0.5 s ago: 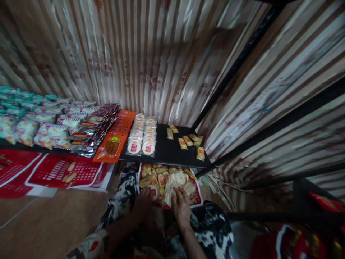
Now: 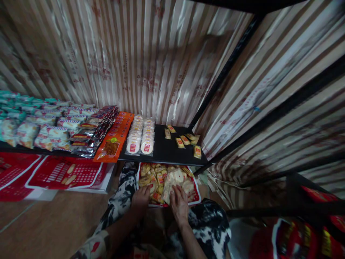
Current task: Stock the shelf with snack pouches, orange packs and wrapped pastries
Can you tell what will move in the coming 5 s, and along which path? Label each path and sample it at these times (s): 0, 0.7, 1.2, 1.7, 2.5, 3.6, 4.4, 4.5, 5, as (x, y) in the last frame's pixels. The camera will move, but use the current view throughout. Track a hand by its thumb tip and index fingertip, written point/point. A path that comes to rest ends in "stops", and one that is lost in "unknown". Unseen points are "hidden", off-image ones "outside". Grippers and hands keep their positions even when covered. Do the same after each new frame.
round white wrapped pastry: (155, 188) (160, 185) (155, 183) (151, 179) (148, 154) (148, 147) stops
left hand: (147, 195)/(151, 188) (152, 192)/(157, 186) (145, 189)/(147, 179) (144, 181)/(142, 170) (143, 163)/(148, 153) (145, 160)/(148, 150) (134, 153)/(137, 144) stops
right hand: (173, 193)/(172, 187) (171, 180)/(161, 181) (161, 180)/(161, 180) (157, 178)/(157, 176) (151, 155)/(152, 155) (152, 150)/(156, 145) (151, 148)/(152, 144) stops

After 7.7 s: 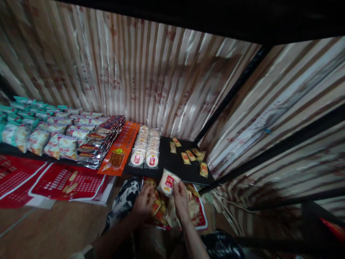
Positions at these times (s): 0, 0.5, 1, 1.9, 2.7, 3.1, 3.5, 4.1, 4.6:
round white wrapped pastry: (169, 183) (159, 181) (157, 180) (153, 164) (152, 162) (152, 164) stops
left hand: (152, 195)/(154, 188) (154, 183)/(153, 182) (152, 176)/(157, 170) (151, 177)/(153, 168) (147, 173)/(150, 165) (141, 168)/(143, 160) (140, 166)/(141, 158) (148, 166)/(145, 158) (146, 165)/(146, 157)
right hand: (174, 182)/(172, 183) (165, 183)/(167, 179) (160, 179)/(160, 174) (157, 167)/(159, 163) (154, 166)/(156, 163) (153, 166)/(156, 163) (152, 165)/(155, 162) (155, 164)/(154, 163) (151, 149)/(155, 143)

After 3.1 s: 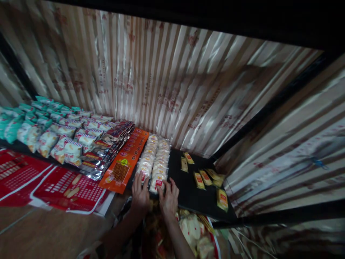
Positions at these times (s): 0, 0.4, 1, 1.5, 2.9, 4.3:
left hand: (146, 188)/(148, 177) (145, 184)/(147, 174) (153, 185)/(151, 176) (152, 184)/(152, 174) (146, 182)/(151, 170) (146, 182)/(150, 171)
right hand: (160, 186)/(163, 182) (158, 185)/(162, 181) (162, 185)/(161, 182) (159, 165)/(164, 158) (161, 150)/(166, 147) (160, 146)/(162, 143)

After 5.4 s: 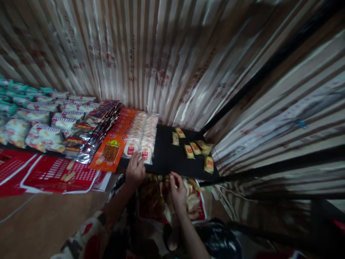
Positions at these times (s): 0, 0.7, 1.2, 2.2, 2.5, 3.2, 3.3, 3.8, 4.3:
round white wrapped pastry: hidden (170, 206) (176, 198) (151, 187) (143, 177) (129, 158) (130, 158) (131, 153) (131, 154)
left hand: (143, 165)/(145, 158) (167, 210)/(169, 210) (165, 191)/(167, 189) (148, 192)/(154, 189) (137, 168)/(140, 158) (123, 159)/(119, 145) (123, 157)/(120, 144) (128, 155)/(126, 145) (132, 156)/(130, 147)
right hand: (172, 177)/(171, 173) (171, 219)/(172, 205) (182, 202)/(174, 194) (156, 192)/(153, 178) (147, 179)/(148, 173) (140, 163)/(141, 156) (142, 162)/(142, 156) (146, 161)/(145, 157) (147, 163)/(145, 157)

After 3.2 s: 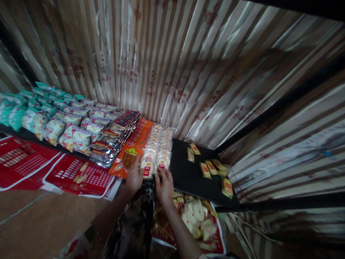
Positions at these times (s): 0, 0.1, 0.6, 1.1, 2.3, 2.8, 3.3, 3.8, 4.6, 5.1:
round white wrapped pastry: hidden hidden hidden hidden (187, 223) (181, 223) (173, 218) (177, 211) (178, 203) (170, 198)
left hand: (141, 169)/(139, 155) (141, 168)/(139, 154) (146, 165)/(144, 155) (149, 167)/(148, 158) (185, 230)/(186, 216) unknown
right hand: (158, 175)/(158, 169) (160, 175)/(159, 168) (163, 174)/(161, 170) (164, 176)/(162, 170) (192, 229)/(189, 218) (189, 233)/(185, 223) (178, 232)/(174, 216) (187, 217)/(184, 204) (188, 198)/(183, 197) (180, 197)/(176, 198)

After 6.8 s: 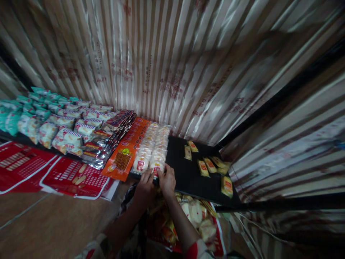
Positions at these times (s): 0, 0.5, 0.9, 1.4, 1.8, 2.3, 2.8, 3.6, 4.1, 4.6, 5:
round white wrapped pastry: hidden (198, 216) (201, 218) (202, 216) (195, 214) (180, 209) (167, 216) (142, 177) (149, 174) (156, 172) (156, 170)
left hand: (152, 183)/(156, 173) (151, 183)/(155, 173) (155, 193)/(160, 187) (153, 195)/(158, 192) (158, 205)/(165, 201) (175, 212)/(171, 211) (161, 212)/(165, 212) (140, 185)/(142, 174) (147, 186)/(151, 177) (154, 187)/(158, 176) (155, 184)/(159, 173)
right hand: (160, 168)/(164, 164) (170, 183)/(171, 178) (193, 216)/(197, 211) (202, 221)/(203, 214) (204, 220)/(202, 215) (184, 216)/(182, 211) (173, 215)/(171, 202) (149, 177)/(150, 173) (155, 177)/(156, 174) (162, 175)/(162, 173) (162, 173)/(163, 171)

